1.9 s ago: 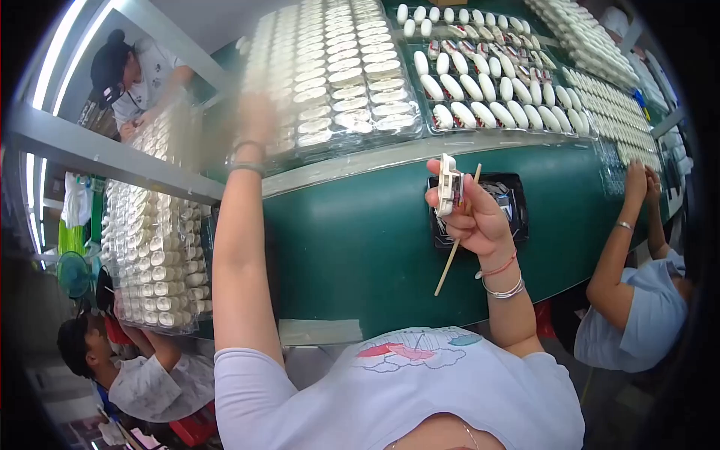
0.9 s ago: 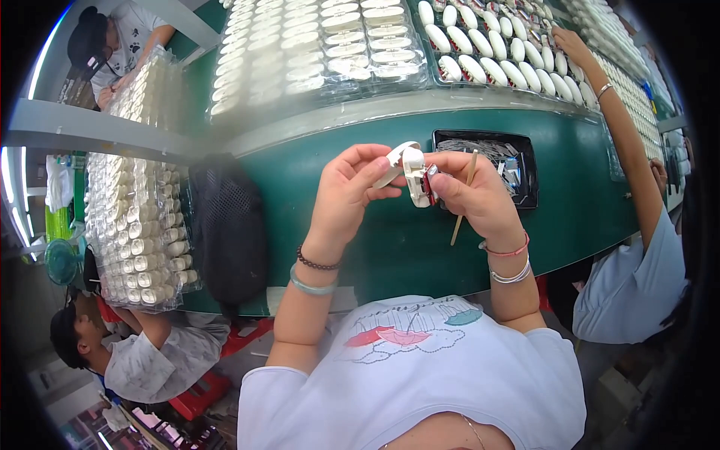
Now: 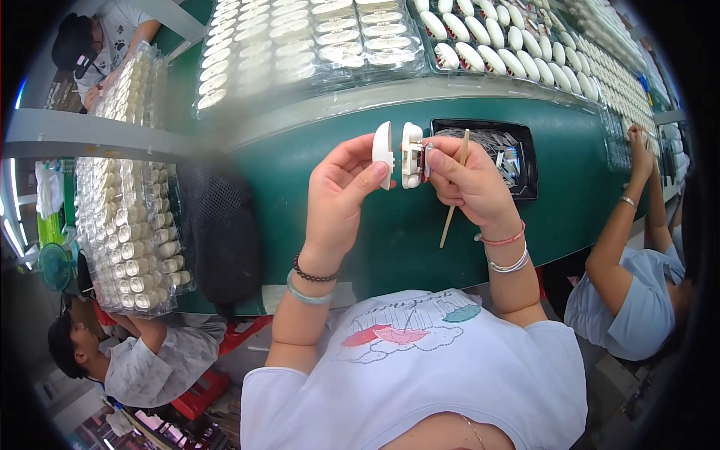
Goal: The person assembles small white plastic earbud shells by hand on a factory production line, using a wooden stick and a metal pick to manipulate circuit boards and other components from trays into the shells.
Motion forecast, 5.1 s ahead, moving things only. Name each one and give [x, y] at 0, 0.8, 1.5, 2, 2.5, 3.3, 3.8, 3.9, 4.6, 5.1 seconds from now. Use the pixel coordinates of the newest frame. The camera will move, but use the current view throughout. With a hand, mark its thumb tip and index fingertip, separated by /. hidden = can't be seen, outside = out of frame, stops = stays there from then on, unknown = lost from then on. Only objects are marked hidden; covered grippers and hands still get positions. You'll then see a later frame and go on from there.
wooden stick: [454, 191] [454, 190] [454, 192] [450, 196] [447, 194] [498, 163] [506, 179] [503, 176] [487, 211] [486, 189]
white earbud case body with circuit board: [414, 155] [412, 159] [414, 163] [416, 181] [409, 166] [394, 166] [403, 167] [407, 172] [422, 193] [422, 197]
white oval case lid: [382, 154] [386, 161] [390, 164] [401, 173] [406, 155] [399, 156] [408, 157] [412, 161] [427, 178] [427, 183]
small metal hinge pin: hidden hidden hidden hidden hidden hidden hidden [472, 164] [450, 186] [448, 189]
left hand: [385, 164]/[382, 137] [394, 171]/[387, 142] [398, 173]/[393, 144] [401, 181]/[393, 153] [411, 192]/[396, 146] [388, 171]/[393, 144] [398, 175]/[399, 144] [405, 184]/[403, 148] [424, 215]/[421, 163] [423, 216]/[422, 167]
right hand: [432, 149]/[410, 155] [431, 153]/[408, 157] [433, 155]/[413, 165] [428, 171]/[404, 155] [406, 171]/[419, 149] [471, 153]/[467, 146] [473, 171]/[473, 165] [482, 170]/[481, 166] [470, 198]/[465, 188] [466, 193]/[462, 184]

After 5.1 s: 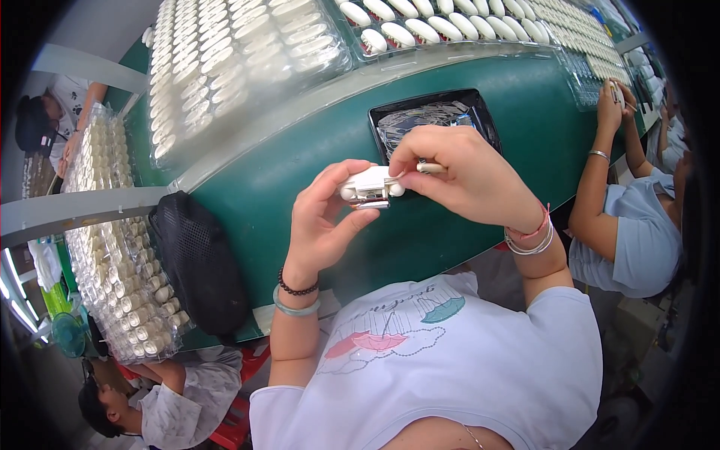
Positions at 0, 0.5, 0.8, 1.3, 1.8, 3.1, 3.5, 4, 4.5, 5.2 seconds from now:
wooden stick: [433, 168] [435, 161] [468, 183] [471, 184] [476, 187] [480, 182] [471, 181] [479, 186] [462, 183] [412, 176]
white earbud case body with circuit board: [371, 192] [372, 191] [375, 194] [376, 194] [386, 195] [382, 197] [373, 194] [373, 197] [364, 193] [366, 187]
white oval case lid: [372, 177] [374, 176] [377, 178] [378, 178] [390, 182] [384, 182] [375, 178] [375, 180] [367, 176] [369, 172]
left hand: [376, 211]/[365, 162] [376, 215]/[365, 165] [379, 216]/[370, 167] [379, 217]/[372, 168] [388, 214]/[383, 172] [391, 217]/[384, 173] [383, 217]/[372, 169] [380, 221]/[372, 171] [377, 217]/[363, 165] [369, 212]/[347, 150]
right hand: [412, 177]/[405, 170] [428, 165]/[419, 163] [426, 186]/[406, 169] [425, 187]/[406, 171] [422, 191]/[408, 176] [427, 189]/[416, 183] [422, 187]/[409, 180] [433, 194]/[416, 182] [415, 182]/[402, 175] [388, 193]/[370, 161]

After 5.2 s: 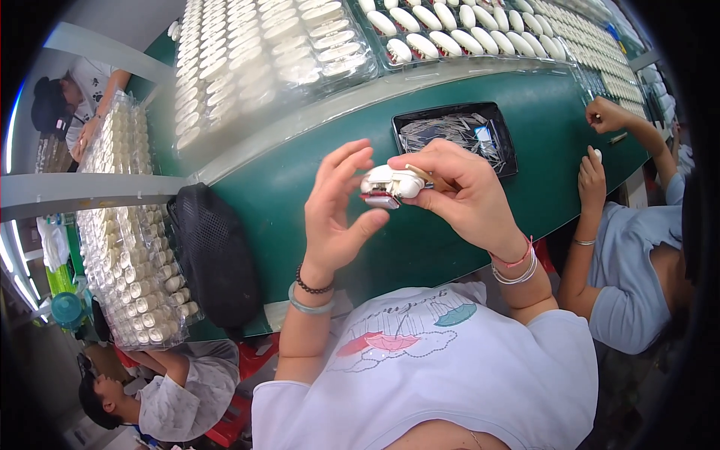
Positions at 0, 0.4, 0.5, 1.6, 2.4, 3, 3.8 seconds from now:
wooden stick: [433, 181] [449, 186] [452, 178] [459, 182] hidden hidden [409, 198]
white earbud case body with circuit board: [389, 189] [382, 179] [381, 181] [396, 175] outside hidden hidden
white oval case lid: [393, 175] [392, 174] [393, 177] [402, 166] outside hidden hidden
white earbud case body with circuit board: hidden hidden hidden hidden hidden outside [349, 172]
left hand: [391, 214]/[373, 153] [384, 192]/[384, 170] [380, 193]/[384, 175] [389, 187]/[394, 171] [364, 175]/[364, 167] [369, 170]/[369, 162] [361, 203]/[329, 176]
right hand: [410, 196]/[395, 164] [409, 179]/[400, 164] [408, 177]/[398, 166] [413, 173]/[402, 155] outside outside [368, 184]/[351, 158]

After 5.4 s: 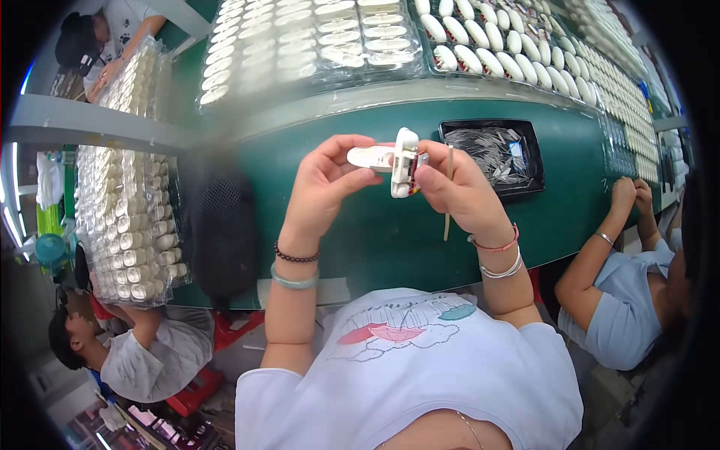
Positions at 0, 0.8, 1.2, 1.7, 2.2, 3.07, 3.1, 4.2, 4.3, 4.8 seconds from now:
wooden stick: [449, 193] [459, 190] [445, 196] [443, 198] [442, 198] hidden hidden [431, 207] [427, 206] [505, 185]
white earbud case body with circuit board: [405, 163] [428, 154] [401, 175] [398, 180] [399, 180] hidden hidden [398, 190] [399, 179] [384, 173]
white oval case lid: [370, 157] [368, 169] [372, 178] [376, 183] [375, 183] [378, 184] [378, 184] [391, 178] [397, 165] [390, 163]
left hand: [369, 171]/[369, 139] [368, 166]/[368, 141] [372, 174]/[374, 147] [381, 179]/[381, 152] [379, 178]/[381, 152] [385, 180]/[383, 155] [385, 180]/[383, 154] [386, 178]/[385, 153] [386, 177]/[386, 158] [373, 178]/[384, 152]
right hand: [415, 174]/[393, 163] [441, 155]/[411, 152] [412, 176]/[396, 170] stops

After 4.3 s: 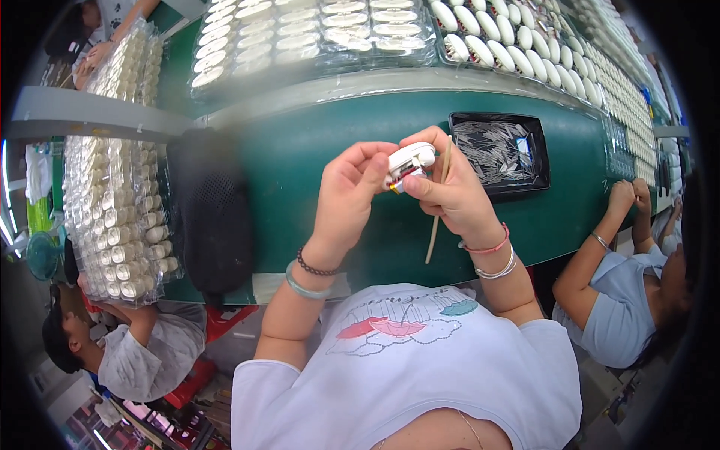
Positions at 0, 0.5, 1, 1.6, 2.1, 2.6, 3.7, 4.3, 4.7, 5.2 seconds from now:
wooden stick: [440, 200] [518, 183] [511, 166] [515, 192] [491, 201] [490, 205] [504, 214] [499, 219] [496, 224] [508, 224]
white earbud case body with circuit board: [409, 170] [395, 163] [395, 162] [408, 176] [406, 180] [405, 182] [418, 196] stops
white oval case lid: [408, 155] [401, 153] [401, 152] [412, 163] [410, 166] [410, 167] [424, 183] stops
small metal hinge pin: hidden hidden hidden [446, 173] [432, 172] [432, 173] [443, 192] [440, 197] hidden hidden
left hand: [396, 167]/[394, 146] [385, 168]/[395, 140] [387, 166]/[397, 139] [409, 196]/[408, 147] [410, 205]/[407, 147] [411, 206]/[406, 150] [421, 219]/[423, 169] [421, 219]/[425, 177] [419, 216]/[428, 177] [421, 220]/[425, 171]
right hand: [403, 186]/[402, 150] [475, 162]/[474, 138] [482, 147]/[485, 144] [474, 165]/[467, 159] [440, 179]/[445, 173] [448, 180]/[447, 172] [466, 202]/[453, 182] [458, 208]/[446, 189] [446, 203]/[443, 191] [467, 213]/[465, 193]

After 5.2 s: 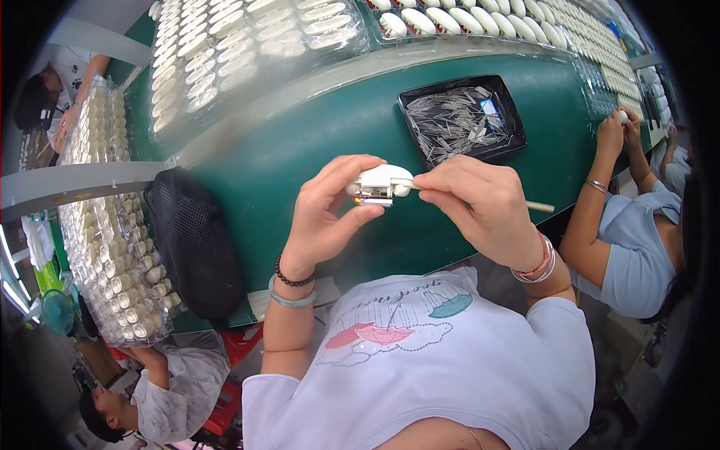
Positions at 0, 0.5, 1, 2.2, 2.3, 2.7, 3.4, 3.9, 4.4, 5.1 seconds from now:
wooden stick: [478, 196] [485, 189] [484, 182] [440, 160] [430, 172] [456, 180] [443, 174] [468, 19] outside outside
white earbud case body with circuit board: [378, 189] [381, 194] [374, 187] [365, 181] [365, 182] [375, 179] [353, 168] outside hidden hidden
white oval case lid: [384, 174] [385, 178] [379, 171] [369, 166] [369, 167] [381, 167] [374, 158] outside hidden hidden
left hand: [385, 211]/[379, 160] [391, 217]/[384, 164] [382, 211]/[373, 156] [371, 208]/[360, 148] [366, 210]/[359, 149] [381, 203]/[358, 145] [350, 173]/[365, 159] [328, 158]/[341, 145] [312, 156]/[321, 150] [324, 151]/[331, 143]
right hand: [432, 194]/[423, 174] [430, 192]/[421, 185] [430, 181]/[427, 173] [419, 186]/[403, 148] [409, 198]/[382, 158] [399, 185]/[390, 157] [391, 178]/[367, 156] outside outside outside

